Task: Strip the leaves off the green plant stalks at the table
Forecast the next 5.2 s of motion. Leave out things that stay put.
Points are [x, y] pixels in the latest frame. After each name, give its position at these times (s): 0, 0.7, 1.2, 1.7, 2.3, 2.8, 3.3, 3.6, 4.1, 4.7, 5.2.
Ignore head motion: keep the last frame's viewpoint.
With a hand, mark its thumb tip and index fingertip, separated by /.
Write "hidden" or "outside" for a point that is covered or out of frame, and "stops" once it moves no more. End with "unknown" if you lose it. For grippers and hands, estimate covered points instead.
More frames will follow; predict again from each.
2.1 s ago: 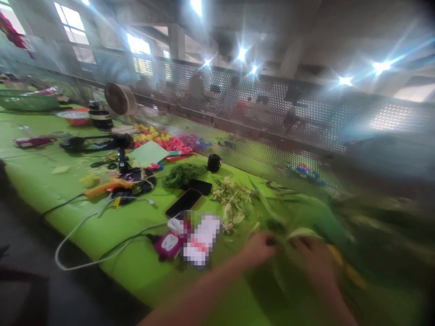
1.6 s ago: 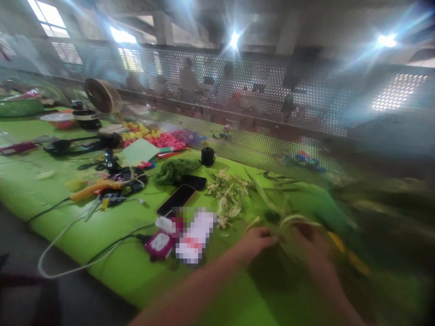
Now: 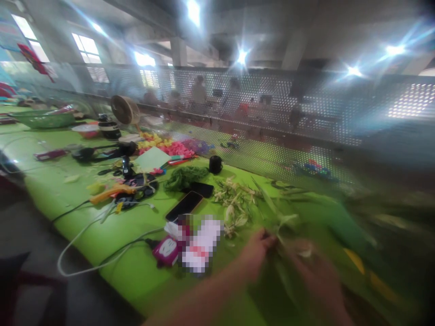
left hand: [279, 239]/[275, 240] [278, 251]/[282, 250] [276, 236]/[275, 240] [283, 240]/[278, 246] [286, 244]/[285, 250] [273, 233]/[269, 240] [284, 248]/[288, 250] [285, 250]/[291, 251] [282, 242]/[283, 244] [283, 248]/[286, 248] [274, 239]/[274, 241]
right hand: [290, 252]/[290, 249] [295, 246]/[292, 247] [283, 264]/[273, 254] [284, 257]/[278, 254] [290, 249]/[289, 247] [281, 253]/[284, 255] [291, 253]/[291, 247] [298, 247]/[295, 239] [290, 248]/[290, 244] [288, 246]/[292, 248] [285, 252]/[283, 253]

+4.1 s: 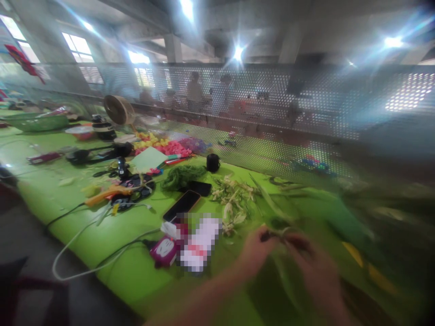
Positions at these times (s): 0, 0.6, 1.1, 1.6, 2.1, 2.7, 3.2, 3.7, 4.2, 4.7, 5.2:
green stalk with long narrow leaves: [280, 237] [281, 240] [277, 237] [283, 241] [280, 237] [282, 237] [276, 239] [279, 242] [279, 243] [277, 249] [284, 259]
left hand: [280, 239]/[281, 240] [281, 244]/[284, 243] [272, 236]/[272, 237] [277, 248]/[281, 252] [279, 240]/[278, 245] [279, 240]/[278, 247] [272, 243]/[276, 246] [271, 245]/[276, 246] [273, 248]/[277, 247] [272, 257]/[275, 254] [281, 273]/[277, 273]
right hand: [288, 244]/[288, 239] [286, 242]/[290, 243] [283, 248]/[281, 249] [290, 241]/[292, 238] [297, 238]/[291, 235] [292, 241]/[283, 238] [285, 245]/[283, 251] [286, 245]/[285, 251] [282, 246]/[282, 249] [280, 246]/[278, 244] [291, 244]/[289, 247]

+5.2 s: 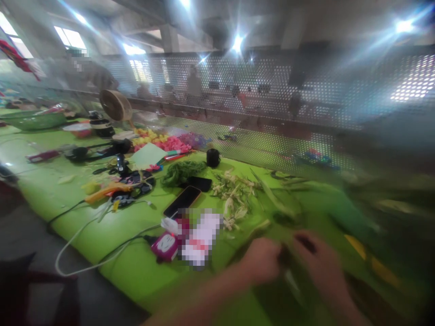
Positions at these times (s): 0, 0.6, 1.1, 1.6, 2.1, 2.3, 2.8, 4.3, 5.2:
green stalk with long narrow leaves: [286, 253] [294, 245] [290, 240] [296, 245] [281, 232] [281, 232] [271, 231] [286, 236] [291, 246]
left hand: [283, 267]/[279, 267] [300, 260]/[302, 258] [296, 253]/[298, 249] [302, 261]/[302, 261] [287, 235]/[285, 237] [288, 232]/[283, 235] [266, 216]/[276, 227] [291, 237]/[288, 240] [296, 255]/[294, 261]
right hand: [293, 239]/[292, 241] [309, 229]/[308, 220] [294, 233]/[293, 235] [307, 232]/[306, 236] [288, 241]/[287, 251] [291, 240]/[292, 252] [275, 244]/[273, 251] [300, 234]/[297, 234] [296, 238]/[295, 242]

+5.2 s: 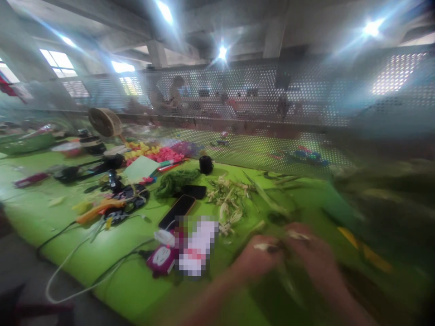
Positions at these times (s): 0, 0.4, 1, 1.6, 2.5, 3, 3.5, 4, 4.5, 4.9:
green stalk with long narrow leaves: [283, 244] [274, 231] [273, 233] [275, 231] [278, 234] [279, 236] [276, 233] [276, 235] [281, 235] [282, 238]
left hand: [288, 253]/[288, 259] [270, 224]/[273, 232] [270, 224]/[272, 238] [275, 230]/[274, 238] [279, 236]/[276, 241] [279, 238]/[280, 242] [279, 236]/[276, 241] [283, 248]/[284, 250] [281, 242]/[282, 242] unknown
right hand: [287, 235]/[287, 240] [287, 232]/[284, 227] [278, 239]/[276, 240] [279, 238]/[277, 240] [284, 233]/[280, 233] [286, 233]/[284, 232] [283, 235]/[282, 234] [280, 239]/[277, 236] [285, 235]/[284, 237] [284, 237]/[285, 240]

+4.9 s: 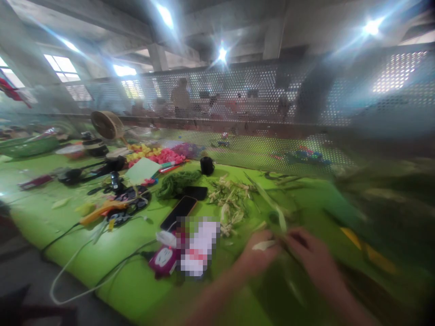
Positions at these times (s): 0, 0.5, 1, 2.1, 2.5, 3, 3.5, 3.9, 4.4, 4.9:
green stalk with long narrow leaves: [283, 238] [271, 240] [270, 244] [277, 233] [275, 234] [276, 232] [275, 232] [275, 233] [272, 231] [269, 236]
right hand: [285, 237]/[287, 240] [274, 249]/[267, 242] [270, 254]/[270, 262] [283, 236]/[283, 234] [280, 238]/[281, 237] [281, 235]/[279, 236] [287, 235]/[283, 236] [286, 235]/[282, 235] [277, 238]/[277, 241] [269, 260]/[260, 248]

